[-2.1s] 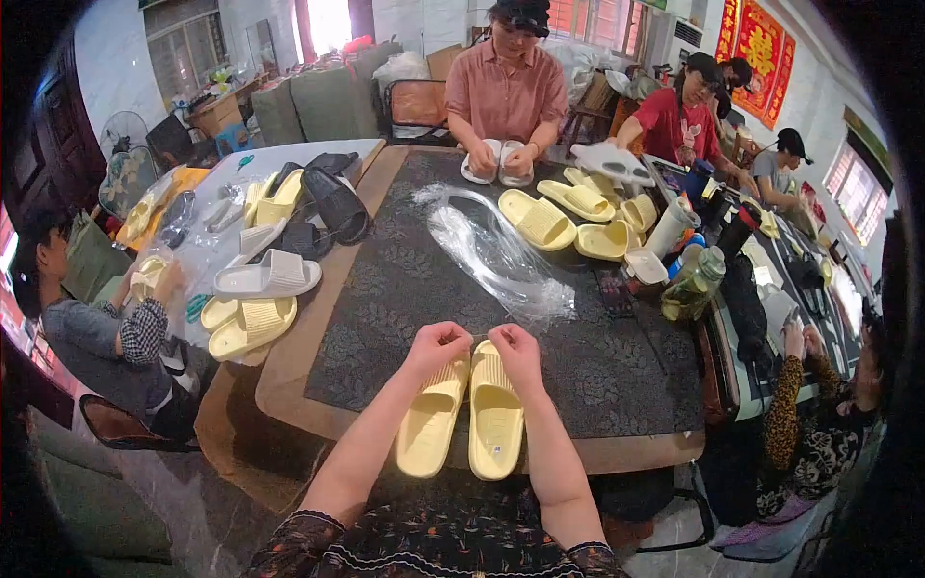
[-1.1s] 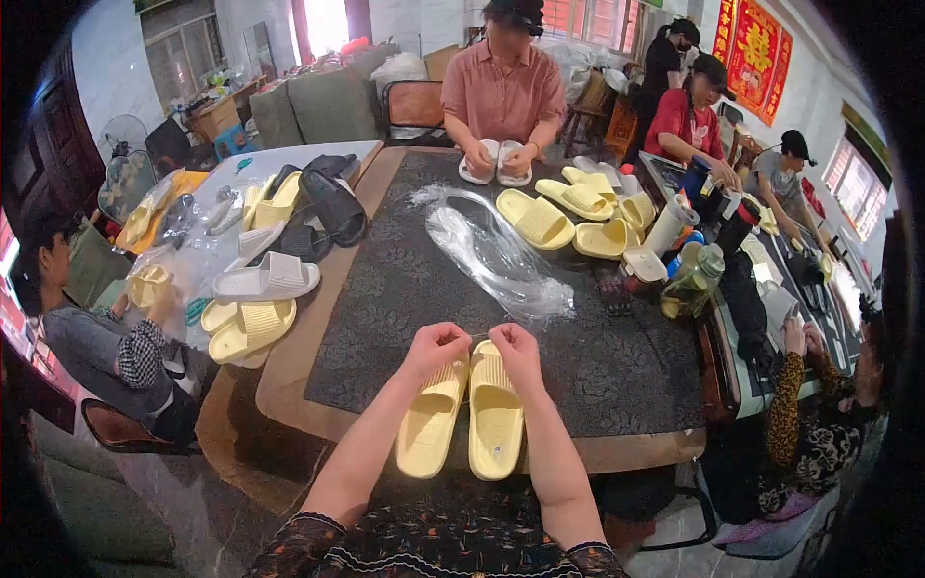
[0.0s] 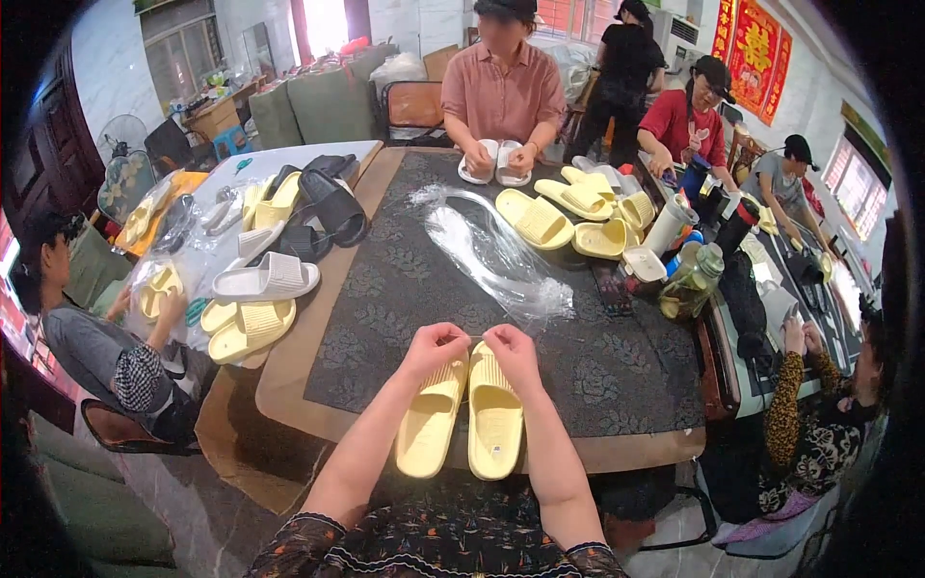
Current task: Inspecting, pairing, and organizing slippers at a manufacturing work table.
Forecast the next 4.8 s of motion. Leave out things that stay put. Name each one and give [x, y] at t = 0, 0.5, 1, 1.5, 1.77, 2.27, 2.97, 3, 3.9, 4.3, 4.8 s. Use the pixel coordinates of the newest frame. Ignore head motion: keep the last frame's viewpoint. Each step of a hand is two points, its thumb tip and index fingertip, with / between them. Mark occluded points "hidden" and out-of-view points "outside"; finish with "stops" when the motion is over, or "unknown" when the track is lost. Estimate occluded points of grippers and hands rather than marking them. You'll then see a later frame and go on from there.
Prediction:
pale yellow slipper: [429, 418] [429, 418] [429, 418] [429, 418] [429, 418] [429, 418] [429, 418] [429, 418] [427, 407] [465, 403] [599, 390]
pale yellow slipper with sticker: [494, 415] [494, 415] [494, 415] [494, 415] [494, 415] [494, 415] [494, 415] [494, 415] [493, 400] [520, 405] [639, 397]
pale yellow slipper with sticker: hidden hidden hidden [279, 309] [279, 309] [279, 309] [279, 309] [279, 309] [276, 318] [287, 323] [459, 430]
left hand: [467, 342]/[466, 342] [468, 343]/[467, 345] [468, 341]/[467, 342] [468, 343]/[467, 343] [467, 342]/[468, 342] [467, 341]/[466, 343] [456, 330]/[456, 332] [454, 327]/[454, 330] [319, 300]/[293, 282] [326, 313]/[317, 301] [470, 419]/[478, 390]
right hand: [485, 336]/[485, 338] [484, 338]/[484, 339] [488, 334]/[487, 337] [481, 340]/[482, 342] [483, 338]/[483, 340] [486, 335]/[486, 337] [492, 330]/[495, 331] [493, 330]/[497, 330] [447, 401]/[480, 398] [491, 401]/[504, 406] [623, 383]/[632, 393]

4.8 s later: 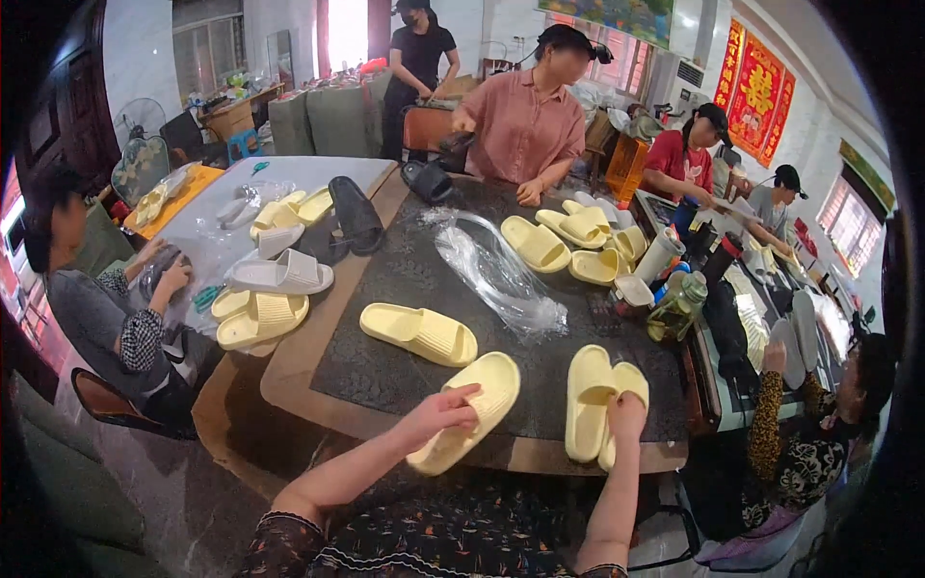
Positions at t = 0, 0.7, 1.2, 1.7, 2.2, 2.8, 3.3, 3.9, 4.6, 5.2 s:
pale yellow slipper: [588, 402] [617, 391] stops
pale yellow slipper with sticker: [626, 409] [653, 400] stops
pale yellow slipper with sticker: [467, 412] [481, 410] [494, 417] [490, 417] stops
pale yellow slipper: [419, 334] [425, 339] [444, 397] [438, 400] [438, 411] stops
left hand: [472, 414]/[479, 390] [416, 333]/[420, 308] [425, 390]/[419, 368] [438, 386]/[427, 363] [477, 351]/[479, 340] [482, 346]/[480, 344] [483, 349]/[481, 347] [484, 348]/[482, 345] [478, 347]/[477, 344] [469, 341]/[469, 338]
right hand: [611, 396]/[620, 407] [495, 418]/[512, 386] [514, 415]/[522, 387] [506, 405]/[518, 384] [484, 351]/[490, 349] [495, 347]/[498, 347] [494, 349]/[497, 349] [494, 348]/[495, 348] [492, 345]/[493, 346] [487, 345]/[489, 345]

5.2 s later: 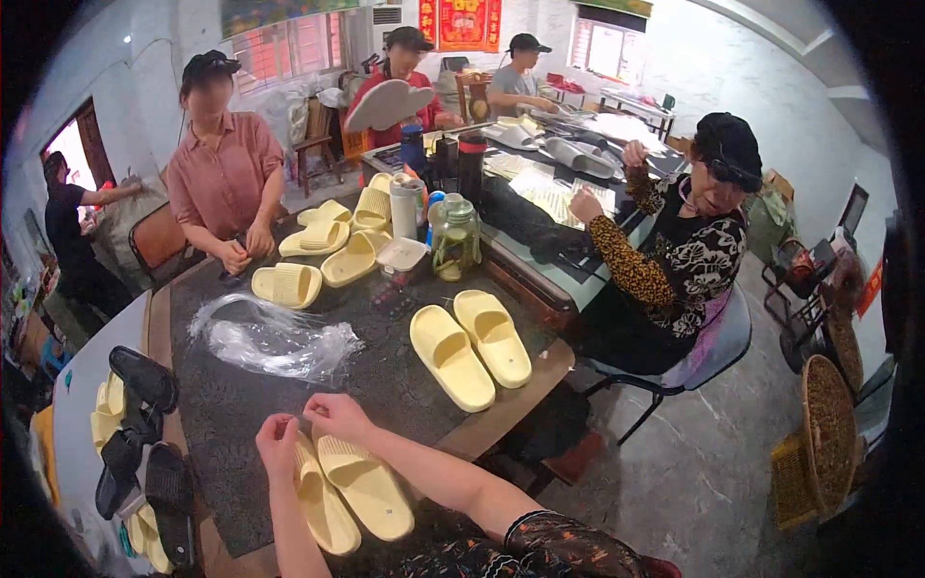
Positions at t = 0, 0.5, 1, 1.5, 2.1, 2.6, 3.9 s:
right hand: [307, 414]/[312, 411] [309, 411]/[313, 410] [307, 416]/[309, 413] [311, 413]/[312, 410] [323, 401]/[327, 402] [312, 416]/[315, 412] [308, 419]/[310, 416]

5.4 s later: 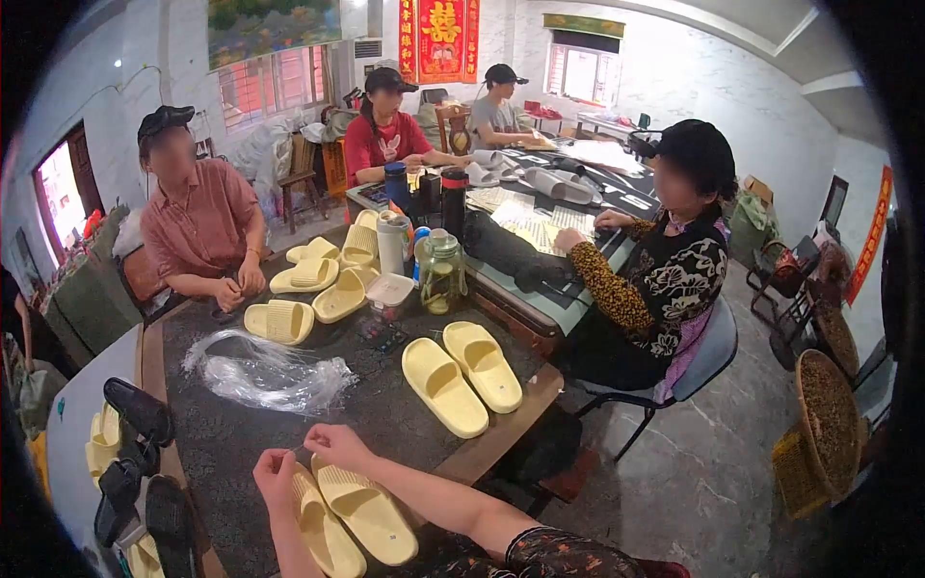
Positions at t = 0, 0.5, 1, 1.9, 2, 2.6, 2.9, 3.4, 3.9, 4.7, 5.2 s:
left hand: [291, 455]/[289, 456] [294, 457]/[291, 457] [292, 457]/[289, 457] [294, 457]/[291, 456] [292, 457]/[290, 455] [295, 457]/[293, 457] [295, 458]/[294, 457] [293, 457]/[292, 457] [299, 456]/[297, 456] [262, 439]/[264, 436] [168, 537]/[129, 527]
right hand: [306, 445]/[308, 442] [305, 453]/[308, 450] [308, 447]/[311, 445] [309, 450]/[310, 447] [309, 449]/[310, 447] [309, 449]/[313, 447] [308, 452]/[311, 449] [308, 451]/[311, 448] [309, 449]/[310, 447] [334, 507]/[344, 483] [338, 526]/[358, 503]

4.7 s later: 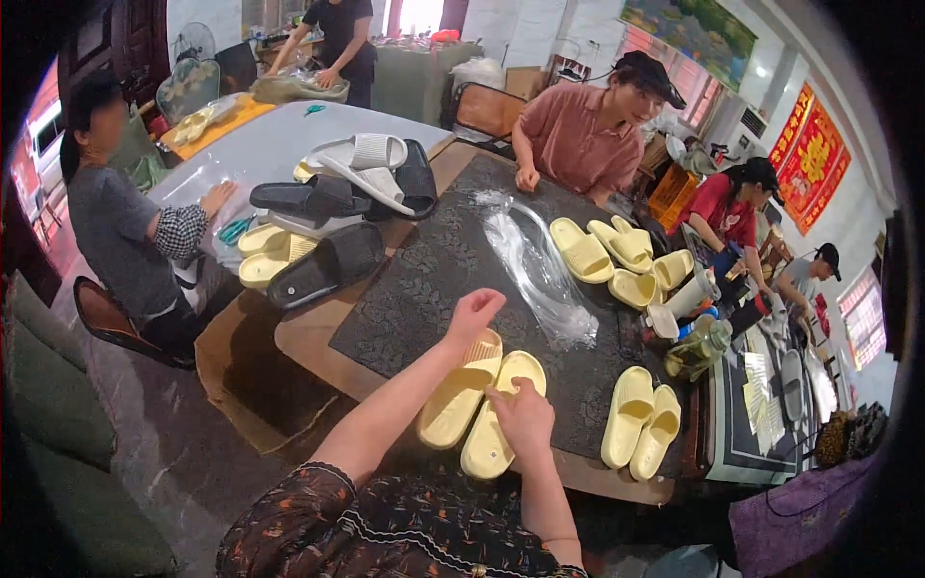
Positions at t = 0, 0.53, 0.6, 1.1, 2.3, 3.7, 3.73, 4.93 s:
pale yellow slipper with sticker: [503, 413] [504, 410] [502, 408] [503, 404] [685, 410] [683, 428] stops
pale yellow slipper: [460, 390] [452, 387] [451, 387] [455, 387] [653, 412] [660, 415] stops
black slipper with sticker: [328, 266] [328, 266] [328, 266] [328, 266] [499, 373] [503, 430] stops
black slipper: [309, 198] [309, 198] [309, 198] [304, 216] [461, 347] [462, 404] stops
left hand: [500, 300]/[502, 301] [323, 258]/[302, 218] [324, 257]/[301, 209] [323, 233]/[336, 219] [461, 361]/[467, 343] [497, 352]/[500, 338] [500, 343]/[503, 328] [501, 323]/[498, 329]
right hand: [492, 393]/[513, 389] [468, 404]/[496, 409] [467, 398]/[494, 405] [473, 395]/[489, 402] [677, 408]/[683, 418] [518, 335]/[517, 335] [520, 334]/[519, 335] [520, 326]/[518, 330]

